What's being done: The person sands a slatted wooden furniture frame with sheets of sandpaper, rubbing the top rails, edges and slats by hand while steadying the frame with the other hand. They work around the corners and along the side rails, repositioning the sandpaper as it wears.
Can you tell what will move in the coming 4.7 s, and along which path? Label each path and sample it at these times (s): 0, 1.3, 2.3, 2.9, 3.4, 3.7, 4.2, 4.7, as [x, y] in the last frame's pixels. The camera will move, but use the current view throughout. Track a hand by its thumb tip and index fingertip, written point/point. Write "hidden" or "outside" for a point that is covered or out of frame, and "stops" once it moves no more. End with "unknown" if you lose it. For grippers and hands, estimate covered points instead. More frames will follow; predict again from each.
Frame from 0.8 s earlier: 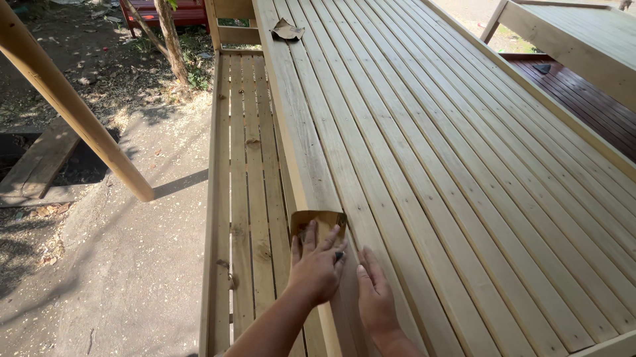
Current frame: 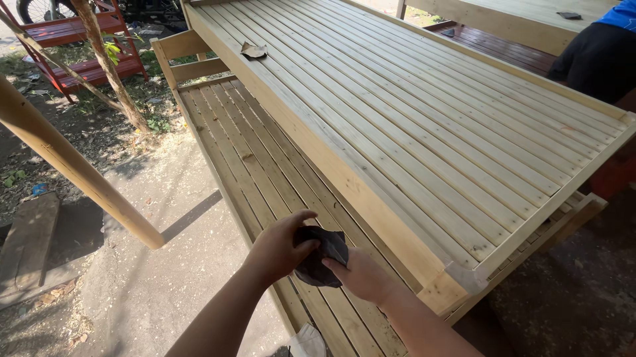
tan and black sandpaper sheet: [322, 257] [291, 194] [291, 136] [261, 97] [316, 149] [393, 226] [395, 262] [322, 179]
left hand: [317, 244]/[315, 219] [282, 185]/[288, 193] [311, 170]/[324, 155] [271, 111]/[287, 93] [316, 167]/[337, 162] [386, 249]/[415, 255] [373, 270]/[399, 276] [321, 206]/[342, 209]
right hand: [326, 264]/[326, 261] [298, 204]/[306, 200] [391, 237]/[417, 243] [373, 207]/[392, 212] [355, 226]/[384, 221] [362, 293]/[398, 302] [351, 341]/[374, 354] [332, 292]/[350, 300]

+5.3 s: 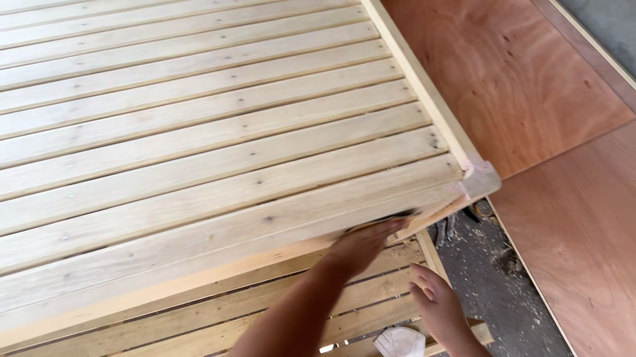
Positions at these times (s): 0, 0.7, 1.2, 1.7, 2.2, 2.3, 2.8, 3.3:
tan and black sandpaper sheet: [383, 222] [122, 302] [339, 214] [43, 296] outside [7, 326] outside outside
left hand: [371, 246]/[386, 220] [145, 313]/[178, 290] [352, 240]/[372, 212] [109, 289]/[76, 257] [13, 310]/outside [34, 305]/[5, 312] outside outside
right hand: [404, 281]/[406, 261] [323, 261]/[317, 248] [344, 196]/[334, 181] [205, 227]/[190, 209] [153, 246]/[137, 225] [146, 257]/[126, 233] [105, 269]/[77, 247] [98, 277]/[77, 249]

